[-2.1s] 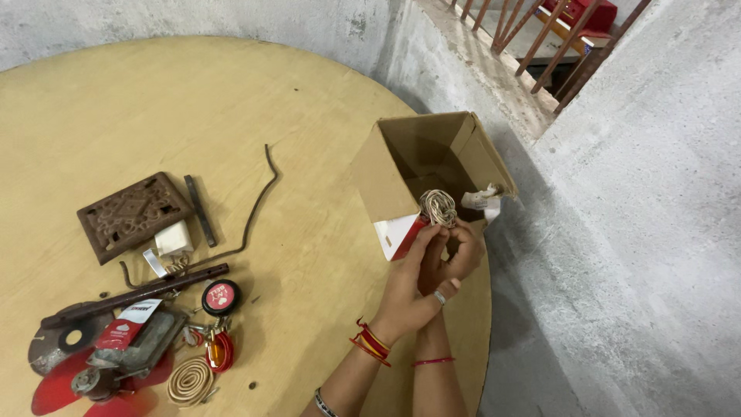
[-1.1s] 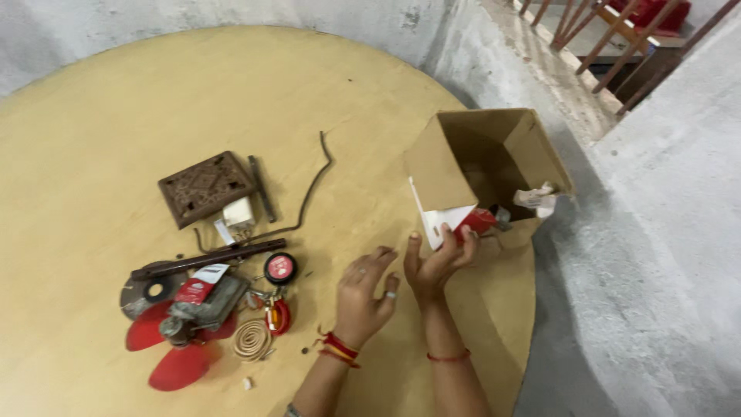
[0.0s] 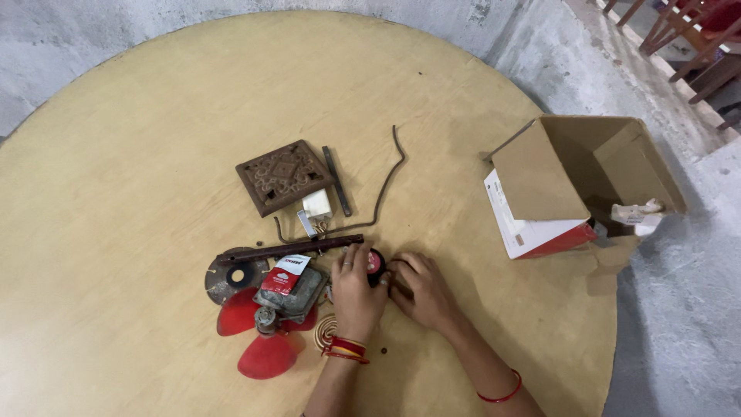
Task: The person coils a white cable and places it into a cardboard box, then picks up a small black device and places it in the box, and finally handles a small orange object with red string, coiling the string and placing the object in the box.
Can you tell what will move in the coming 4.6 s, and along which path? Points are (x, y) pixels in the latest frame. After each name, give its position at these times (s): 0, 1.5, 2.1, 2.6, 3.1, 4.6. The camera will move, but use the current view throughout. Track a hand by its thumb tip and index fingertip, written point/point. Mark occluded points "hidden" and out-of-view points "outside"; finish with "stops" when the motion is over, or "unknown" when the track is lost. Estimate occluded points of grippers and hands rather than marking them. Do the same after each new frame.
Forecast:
round black device with red label: (372, 263) (532, 247) (568, 250) (620, 242) (631, 236) hidden
open cardboard box: (578, 185) (578, 185) (578, 185) (600, 172) (587, 178) (567, 184)
left hand: (384, 277)/(368, 242) (410, 276)/(408, 259) (516, 263)/(516, 229) (606, 239)/(630, 220) (569, 225)/(577, 218) (516, 257)/(544, 213)
right hand: (392, 288)/(391, 264) (519, 248)/(549, 244) (564, 253)/(599, 250) (607, 232)/(668, 249) (625, 236)/(679, 235) (555, 242)/(568, 230)

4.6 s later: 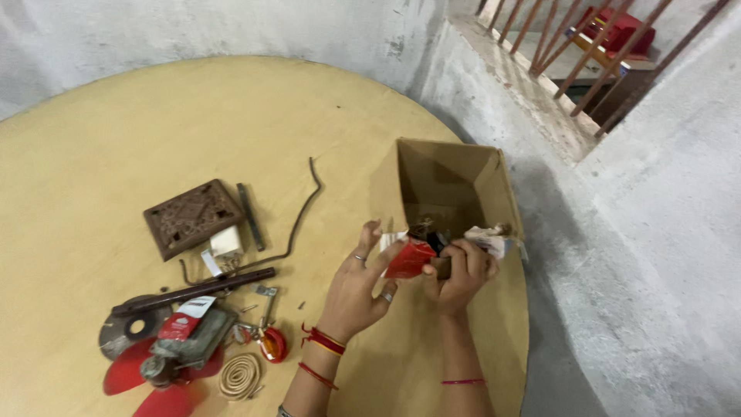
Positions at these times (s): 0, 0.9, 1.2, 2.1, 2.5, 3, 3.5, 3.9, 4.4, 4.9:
small orange plug with red string: (272, 344) (272, 344) (282, 330) (309, 293) (316, 287) (322, 283) (315, 274) (308, 286) stops
left hand: (391, 283)/(402, 239) (376, 319)/(381, 276) (298, 338)/(296, 297) (299, 298)/(297, 278) (299, 283)/(299, 286) (317, 294)/(307, 273) (303, 287)/(303, 278) (311, 288)/(310, 271) (297, 286)/(300, 270) (296, 283)/(303, 271)
right hand: (426, 264)/(444, 249) (398, 264)/(425, 257) (330, 312)/(342, 295) (310, 307)/(312, 285) (320, 291)/(324, 276) (335, 277)/(336, 272) (329, 289)/(325, 279) (344, 286)/(340, 269) (348, 277)/(349, 271) (332, 278)/(333, 278)

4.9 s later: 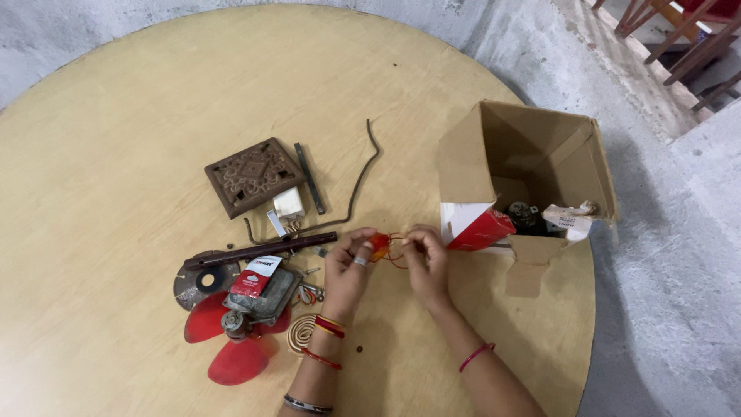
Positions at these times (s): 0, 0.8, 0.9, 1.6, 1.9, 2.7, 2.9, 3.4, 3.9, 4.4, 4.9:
small orange plug with red string: (379, 246) (385, 243) (385, 242) (379, 247) (387, 255) (373, 258) (374, 253) (376, 245) (385, 249) (328, 224) (379, 245)
left hand: (368, 243)/(375, 231) (373, 250)/(379, 232) (374, 252)/(382, 232) (367, 246)/(371, 235) (371, 245)/(380, 241) (377, 262)/(376, 244) (380, 259)/(379, 237) (372, 246)/(373, 225) (387, 249)/(393, 235) (322, 236)/(317, 216) (370, 259)/(378, 235)
right hand: (404, 240)/(405, 241) (391, 249)/(394, 232) (392, 248)/(394, 233) (414, 234)/(411, 235) (416, 232)/(411, 233) (411, 247)/(432, 228) (384, 273)/(393, 253) (391, 263)/(403, 229) (411, 241)/(405, 240) (435, 235)/(429, 242) (413, 271)/(410, 227)

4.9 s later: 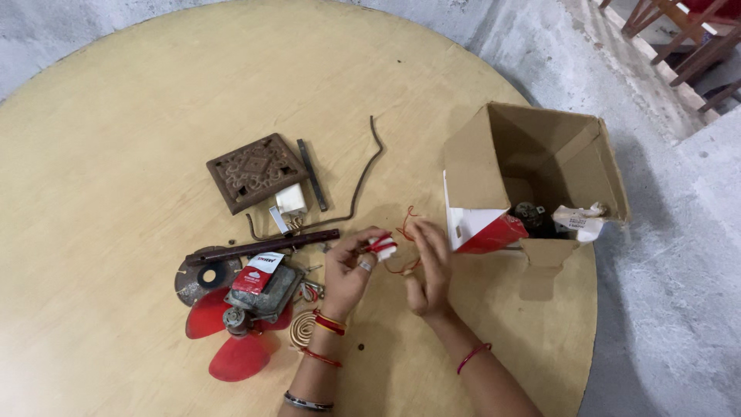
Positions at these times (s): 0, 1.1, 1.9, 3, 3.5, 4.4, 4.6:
small orange plug with red string: (382, 244) (387, 260) (330, 225) (398, 247) (402, 249) (401, 240) (398, 246)
left hand: (373, 258)/(381, 234) (391, 253)/(389, 241) (323, 226)/(318, 215) (381, 248)/(384, 242) (373, 243)/(378, 245) (385, 248)/(380, 232) (384, 250)/(383, 245)
right hand: (416, 270)/(415, 226) (427, 236)/(421, 240) (412, 242)/(415, 229) (400, 257)/(399, 237) (399, 256)/(402, 240) (400, 246)/(400, 230) (393, 255)/(400, 235)

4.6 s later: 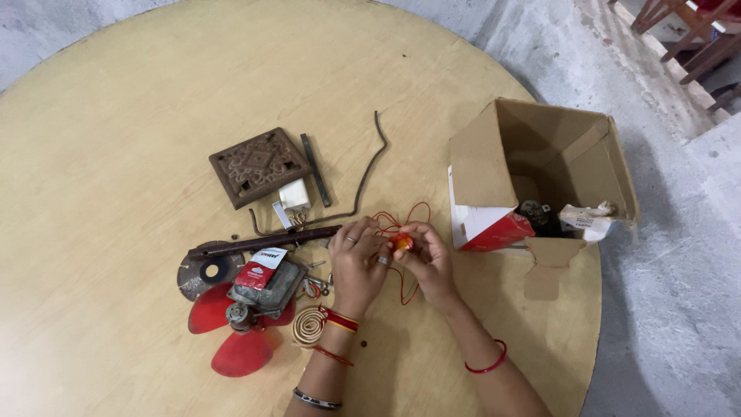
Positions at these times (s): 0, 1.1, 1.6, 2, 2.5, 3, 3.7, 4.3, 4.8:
small orange plug with red string: (402, 243) (410, 236) (410, 237) (399, 240) (399, 244) (405, 234) (426, 227) (413, 231) (396, 237)
left hand: (387, 247)/(386, 242) (373, 239)/(356, 223) (400, 249)/(388, 243) (387, 255)/(382, 242) (367, 233)/(370, 233) (389, 248)/(394, 219) (353, 238)/(346, 223) (388, 243)/(384, 232) (391, 247)/(391, 234)
right hand: (396, 252)/(403, 232) (420, 231)/(414, 223) (408, 238)/(407, 214) (395, 251)/(406, 223) (405, 246)/(412, 238) (406, 242)/(410, 237) (434, 232)/(428, 224) (419, 236)/(415, 227) (399, 245)/(397, 232)

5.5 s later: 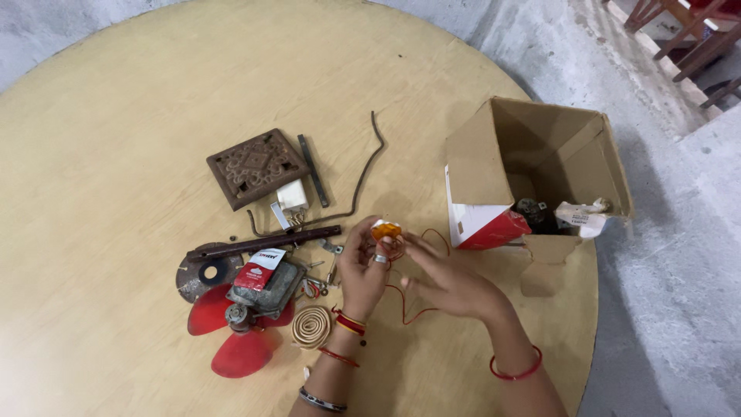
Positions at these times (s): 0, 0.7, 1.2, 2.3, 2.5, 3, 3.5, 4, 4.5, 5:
small orange plug with red string: (387, 232) (380, 229) (390, 234) (398, 247) (389, 243) (373, 233) (397, 256) (397, 254) (375, 237) (375, 232)
left hand: (385, 238)/(376, 215) (378, 236)/(374, 221) (376, 236)/(383, 226) (391, 251)/(391, 238) (384, 245)/(380, 236) (362, 234)/(369, 232) (381, 255)/(392, 250) (391, 256)/(394, 239) (369, 238)/(369, 229) (369, 238)/(368, 225)
right hand: (404, 283)/(401, 238) (404, 247)/(399, 233) (400, 259)/(400, 261) (412, 238)/(409, 239) (403, 247)/(398, 234) (388, 265)/(382, 258) (403, 249)/(405, 252) (411, 236)/(411, 245) (389, 266)/(386, 261) (395, 259)/(386, 246)

